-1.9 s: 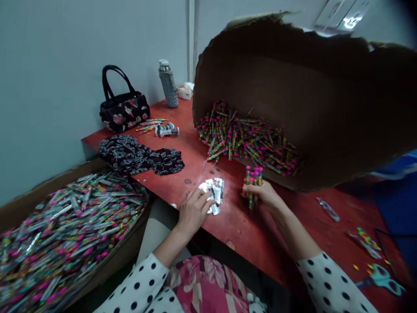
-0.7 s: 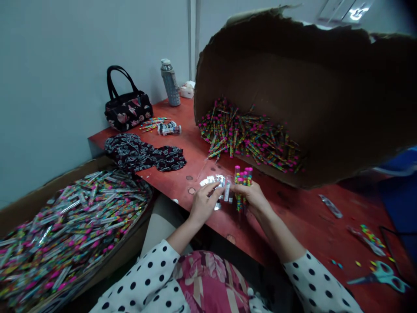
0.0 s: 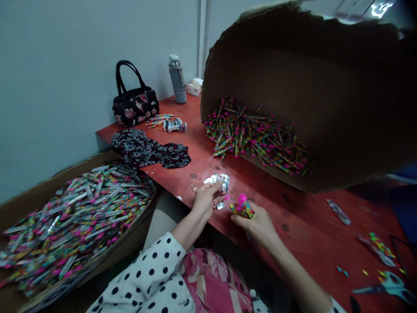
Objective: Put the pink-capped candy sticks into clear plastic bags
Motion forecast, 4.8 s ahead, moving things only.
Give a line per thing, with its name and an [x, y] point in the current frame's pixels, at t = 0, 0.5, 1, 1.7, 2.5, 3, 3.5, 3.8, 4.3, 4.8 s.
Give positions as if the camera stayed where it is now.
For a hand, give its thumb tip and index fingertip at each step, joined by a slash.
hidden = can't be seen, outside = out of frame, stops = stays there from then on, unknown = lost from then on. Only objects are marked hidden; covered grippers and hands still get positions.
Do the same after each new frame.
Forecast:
bunch of pink-capped candy sticks: [242, 207] [244, 204] [243, 211] [242, 202] [254, 188] [247, 185] [248, 193] [247, 206] [249, 207] [251, 200]
clear plastic bag: [220, 193] [225, 190] [220, 192] [212, 190] hidden hidden hidden hidden hidden hidden
clear plastic bag: hidden hidden hidden hidden hidden [233, 185] [221, 185] [223, 188] [227, 189] [228, 187]
left hand: [223, 182]/[221, 186] [230, 186]/[228, 190] [226, 189]/[227, 190] [210, 189]/[209, 191] [227, 190]/[225, 192] [232, 194]/[234, 189] [226, 185]/[224, 187] [226, 182]/[224, 186] [230, 185]/[228, 190] [236, 191]/[234, 197]
right hand: [233, 216]/[235, 210] [234, 210]/[239, 207] [229, 214]/[234, 209] [229, 202]/[234, 200] [238, 193]/[244, 192] [234, 188]/[239, 188] [236, 199]/[238, 197] [234, 214]/[235, 207] [236, 213]/[237, 209] [238, 206]/[237, 205]

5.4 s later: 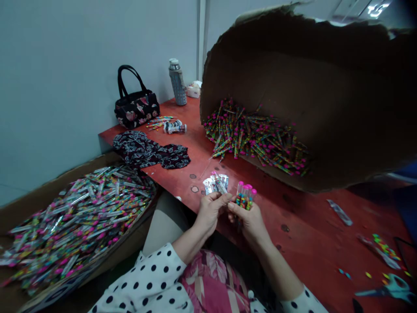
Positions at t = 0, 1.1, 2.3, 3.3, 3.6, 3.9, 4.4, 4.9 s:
bunch of pink-capped candy sticks: [244, 199] [251, 184] [245, 212] [240, 200] [270, 197] [260, 198] [251, 183] [244, 204]
clear plastic bag: hidden [233, 190] [225, 186] [214, 186] hidden hidden hidden hidden
clear plastic bag: hidden hidden hidden hidden hidden hidden [233, 189] [221, 186]
left hand: [228, 193]/[228, 197] [231, 193]/[232, 188] [231, 186]/[228, 190] [215, 187]/[213, 190] [200, 179]/[200, 173] [227, 189]/[227, 191] [231, 193]/[232, 190] [223, 182]/[221, 187]
right hand: [229, 204]/[232, 202] [236, 187]/[241, 185] [234, 217]/[235, 215] [226, 202]/[229, 200] [251, 197]/[256, 195] [244, 199]/[249, 199] [236, 186]/[242, 187] [235, 209]/[236, 203]

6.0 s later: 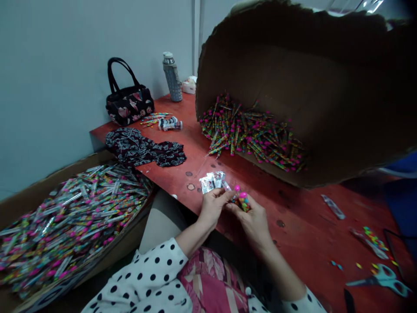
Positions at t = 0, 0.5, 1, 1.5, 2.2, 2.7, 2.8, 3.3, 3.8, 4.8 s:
bunch of pink-capped candy sticks: [241, 200] [242, 199] [250, 194] [245, 185] [245, 179] [244, 189] [239, 202] [239, 207] [243, 208] [248, 201]
clear plastic bag: hidden hidden hidden hidden [227, 183] [219, 176] [216, 173] [219, 174] [225, 182] [223, 185]
left hand: [233, 191]/[231, 195] [228, 191]/[225, 196] [187, 177]/[185, 170] [222, 186]/[221, 188] [228, 188]/[229, 181] [224, 182]/[222, 184] [220, 178]/[220, 179] [224, 177]/[225, 180] [233, 188]/[232, 190] [228, 192]/[233, 197]
right hand: [229, 204]/[233, 201] [227, 202]/[230, 201] [238, 196]/[237, 198] [235, 187]/[236, 190] [231, 180]/[236, 181] [236, 191]/[232, 190] [232, 202]/[228, 204] [229, 206]/[224, 215] [235, 198]/[228, 203] [232, 198]/[232, 206]

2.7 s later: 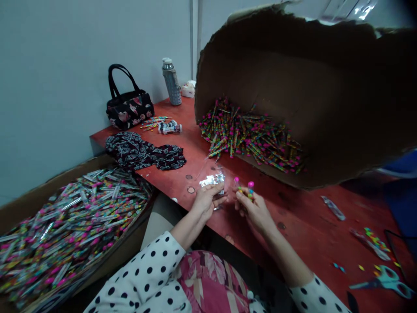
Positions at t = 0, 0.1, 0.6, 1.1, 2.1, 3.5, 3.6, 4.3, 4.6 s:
bunch of pink-capped candy sticks: [244, 191] [240, 204] [239, 210] [243, 210] [248, 204] [249, 196] [249, 196] [241, 179] [226, 199]
clear plastic bag: [219, 179] [216, 176] [219, 176] [225, 185] [223, 188] hidden hidden hidden hidden
left hand: [224, 184]/[222, 187] [220, 180]/[220, 182] [224, 180]/[225, 183] [233, 190]/[232, 193] [228, 194]/[233, 199] [224, 191]/[226, 188] [224, 190]/[225, 189] [224, 186]/[223, 190] [216, 179]/[216, 182]
right hand: [236, 193]/[232, 192] [233, 205]/[228, 207] [229, 209]/[225, 218] [235, 200]/[229, 206] [232, 201]/[232, 209] [236, 196]/[237, 200] [236, 195]/[238, 199] [229, 182]/[233, 180] [227, 206]/[224, 203]

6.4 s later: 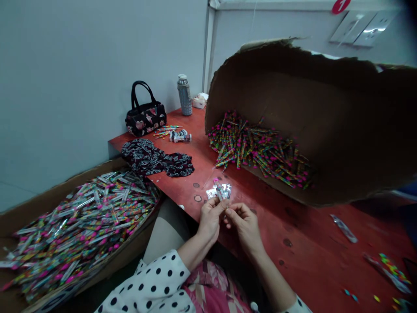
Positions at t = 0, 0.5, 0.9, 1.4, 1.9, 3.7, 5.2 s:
bunch of pink-capped candy sticks: hidden hidden hidden [221, 160] [239, 150] hidden [247, 199]
left hand: [229, 200]/[227, 204] [156, 189]/[168, 186] [184, 192]/[188, 194] [195, 192]/[197, 197] [193, 193]/[198, 200] [199, 197]/[202, 199] [231, 200]/[235, 196]
right hand: [227, 209]/[229, 211] [242, 175]/[237, 173] [238, 164]/[232, 163] [223, 150]/[228, 160] [233, 146]/[234, 147] unknown

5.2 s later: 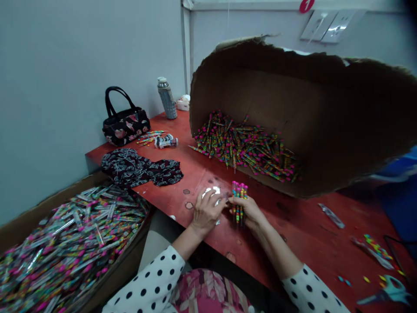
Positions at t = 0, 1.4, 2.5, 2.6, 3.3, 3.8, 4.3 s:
bunch of pink-capped candy sticks: [239, 201] [230, 192] [227, 215] [227, 214] [230, 215] [221, 211] [256, 218]
clear plastic bag: hidden [198, 198] [205, 198] [205, 198] [207, 196] [201, 197] hidden
left hand: [223, 204]/[227, 200] [204, 201]/[203, 205] [214, 202]/[215, 205] [215, 202]/[216, 205] [216, 205]/[217, 208] [210, 207]/[210, 209] [129, 203]/[136, 201]
right hand: [230, 200]/[230, 198] [227, 201]/[229, 195] [219, 224]/[222, 215] [217, 225]/[221, 213] [215, 222]/[219, 214] [207, 219]/[212, 211] [231, 217]/[237, 215]

